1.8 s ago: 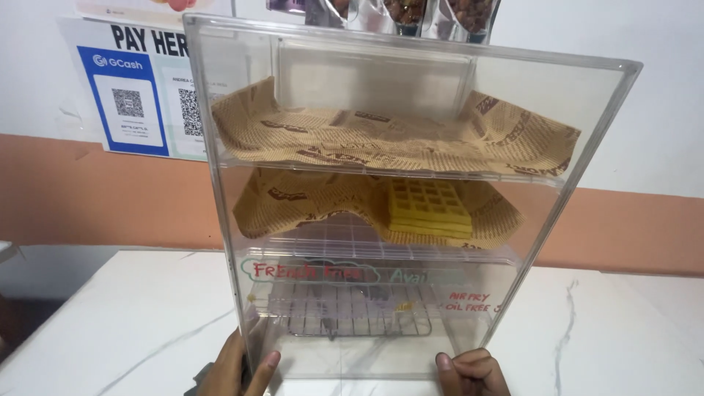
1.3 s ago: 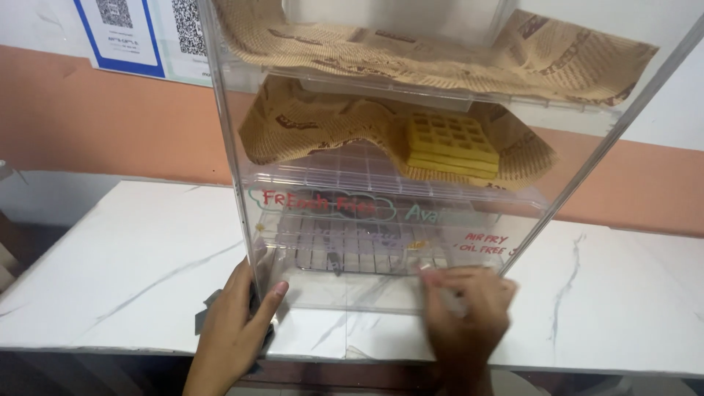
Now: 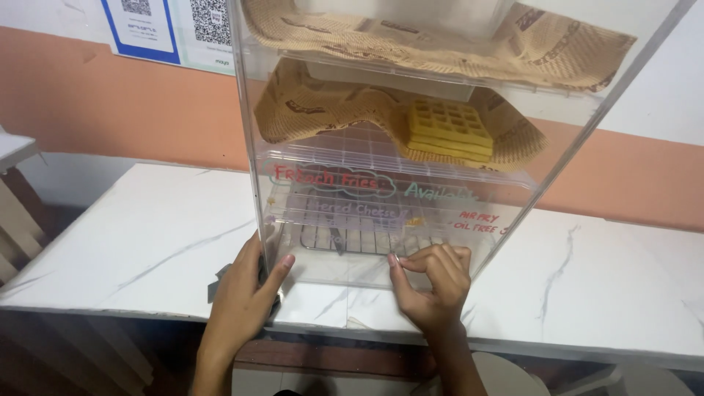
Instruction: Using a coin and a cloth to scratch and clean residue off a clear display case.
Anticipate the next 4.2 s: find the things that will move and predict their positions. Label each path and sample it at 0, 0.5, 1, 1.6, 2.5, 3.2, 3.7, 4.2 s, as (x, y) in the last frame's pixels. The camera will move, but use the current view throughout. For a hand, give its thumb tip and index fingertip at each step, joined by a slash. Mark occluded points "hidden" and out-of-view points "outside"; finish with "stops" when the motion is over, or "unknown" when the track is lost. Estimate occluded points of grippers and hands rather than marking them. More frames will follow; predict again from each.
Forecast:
small silver coin: (396, 259) (398, 258) (398, 260) (397, 256) (464, 205) (436, 196) (414, 189) (412, 199)
left hand: (289, 258)/(270, 228) (290, 258)/(271, 225) (289, 259)/(267, 224) (289, 258)/(267, 224) (301, 279)/(276, 225) unknown
right hand: (395, 258)/(408, 270) (394, 259)/(408, 273) (395, 258)/(408, 273) (396, 257)/(411, 269) (470, 208)/(481, 196) (462, 224)/(464, 214) (419, 184)/(432, 202) (422, 197)/(435, 210)

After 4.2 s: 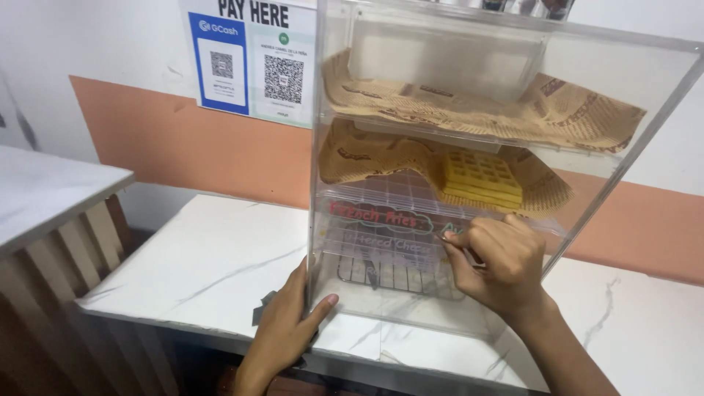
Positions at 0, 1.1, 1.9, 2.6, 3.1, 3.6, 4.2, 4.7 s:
small silver coin: (441, 235) (447, 223) (448, 227) (558, 239) hidden hidden hidden hidden
gray cloth: (273, 315) (273, 315) (273, 315) (273, 315) (273, 315) (276, 323) (273, 332) (291, 320)
left hand: (334, 296)/(307, 254) (332, 295)/(307, 247) (333, 293)/(308, 250) (333, 297)/(312, 255) (335, 295)/(316, 257) (317, 289)/(305, 264) (310, 335)/(313, 322) (338, 320)/(299, 267)
right hand: (451, 234)/(463, 246) (449, 230)/(457, 240) (450, 231)/(468, 243) (534, 245)/(538, 264) (448, 314)/(453, 327) (441, 318)/(447, 333) (436, 318)/(444, 332) (451, 310)/(459, 318)

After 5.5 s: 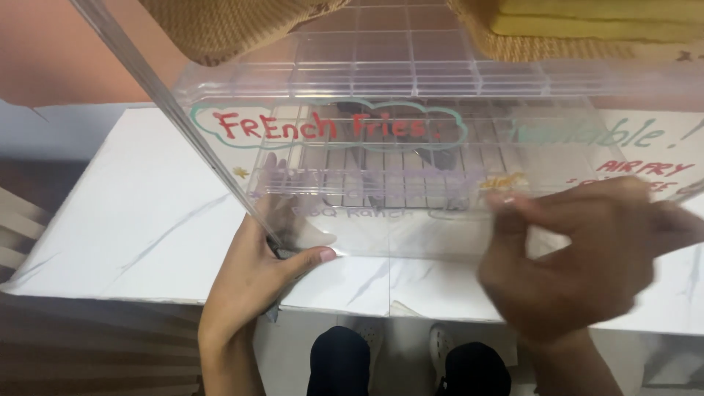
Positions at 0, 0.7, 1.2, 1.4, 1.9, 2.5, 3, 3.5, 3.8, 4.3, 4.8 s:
small silver coin: (500, 199) (516, 194) (543, 186) (502, 199) (491, 197) (534, 185) (540, 178) (541, 181) (507, 195) (504, 197) (498, 197)
left hand: (334, 254)/(285, 175) (340, 254)/(285, 166) (337, 255)/(284, 183) (336, 256)/(283, 183) (337, 255)/(284, 176) (338, 254)/(278, 165) (339, 250)/(292, 181) (338, 250)/(297, 190) (339, 250)/(297, 186) (340, 250)/(299, 195) (337, 249)/(296, 189)
right hand: (515, 194)/(535, 213) (528, 190)/(561, 213) (535, 187)/(557, 207) (522, 189)/(546, 215) (522, 191)/(539, 210) (514, 192)/(534, 208) (516, 190)/(553, 202) (534, 187)/(573, 204) (519, 190)/(560, 206) (517, 195)/(550, 210) (509, 191)/(545, 203)

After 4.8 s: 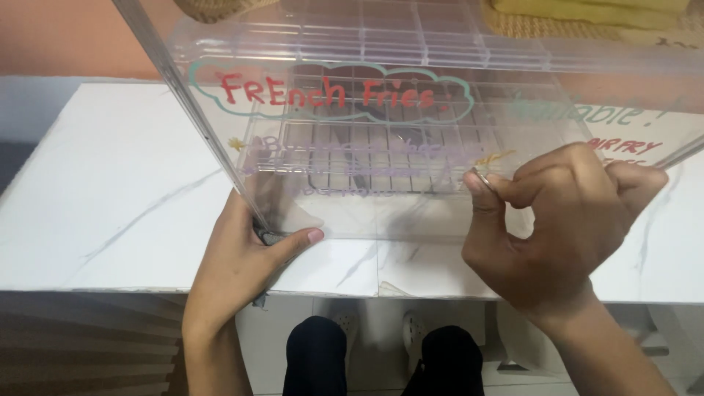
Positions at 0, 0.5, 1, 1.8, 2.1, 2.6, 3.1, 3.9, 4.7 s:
small silver coin: (482, 178) (481, 180) (469, 180) (481, 178) (498, 176) (470, 182) (485, 177) (486, 176) (470, 192)
left hand: (322, 235)/(278, 175) (323, 235)/(280, 177) (320, 235)/(276, 174) (322, 234)/(279, 175) (321, 235)/(280, 177) (322, 232)/(274, 162) (321, 231)/(278, 166) (316, 233)/(280, 171) (315, 238)/(262, 146)
right hand: (492, 173)/(526, 183) (493, 173)/(526, 184) (485, 176)/(514, 186) (504, 175)/(535, 184) (483, 181)/(511, 195) (497, 175)/(525, 185) (495, 171)/(528, 180) (485, 173)/(525, 189) (472, 187)/(504, 226)

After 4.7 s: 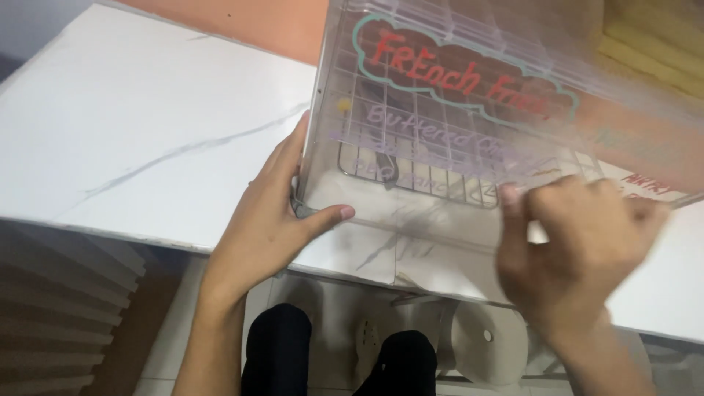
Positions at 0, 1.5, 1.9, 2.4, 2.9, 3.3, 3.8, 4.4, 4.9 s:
small silver coin: (517, 191) (545, 166) (575, 155) (585, 147) (581, 152) (544, 168) (556, 164) (533, 169) (528, 167)
right hand: (521, 187)/(545, 226) (546, 171)/(566, 208) (523, 172)/(542, 204) (554, 159)/(571, 198) (556, 160)/(576, 202) (543, 164)/(567, 204) (550, 171)/(571, 206) (539, 168)/(564, 206) (536, 162)/(562, 202)

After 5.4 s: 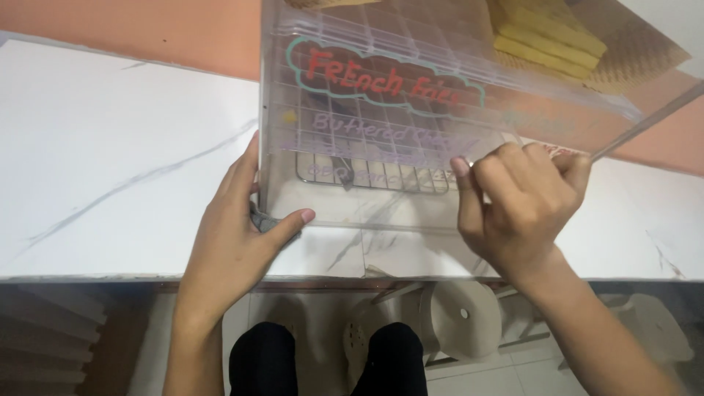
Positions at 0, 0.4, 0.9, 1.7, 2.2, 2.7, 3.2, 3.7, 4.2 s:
small silver coin: (466, 163) (487, 155) hidden hidden hidden hidden hidden (469, 189) (457, 174)
left hand: (314, 217)/(260, 130) (314, 216)/(262, 131) (315, 221)/(265, 141) (317, 214)/(271, 152) (320, 213)/(268, 149) (319, 212)/(277, 157) (320, 211)/(272, 151) (316, 214)/(274, 153) (312, 211)/(271, 149)
right hand: (466, 151)/(493, 189) (466, 159)/(491, 196) (567, 202)/(544, 223) (537, 197)/(524, 219) (544, 198)/(528, 217) (543, 200)/(529, 226) (549, 208)/(524, 219) (464, 189)/(489, 197) (456, 176)/(476, 194)

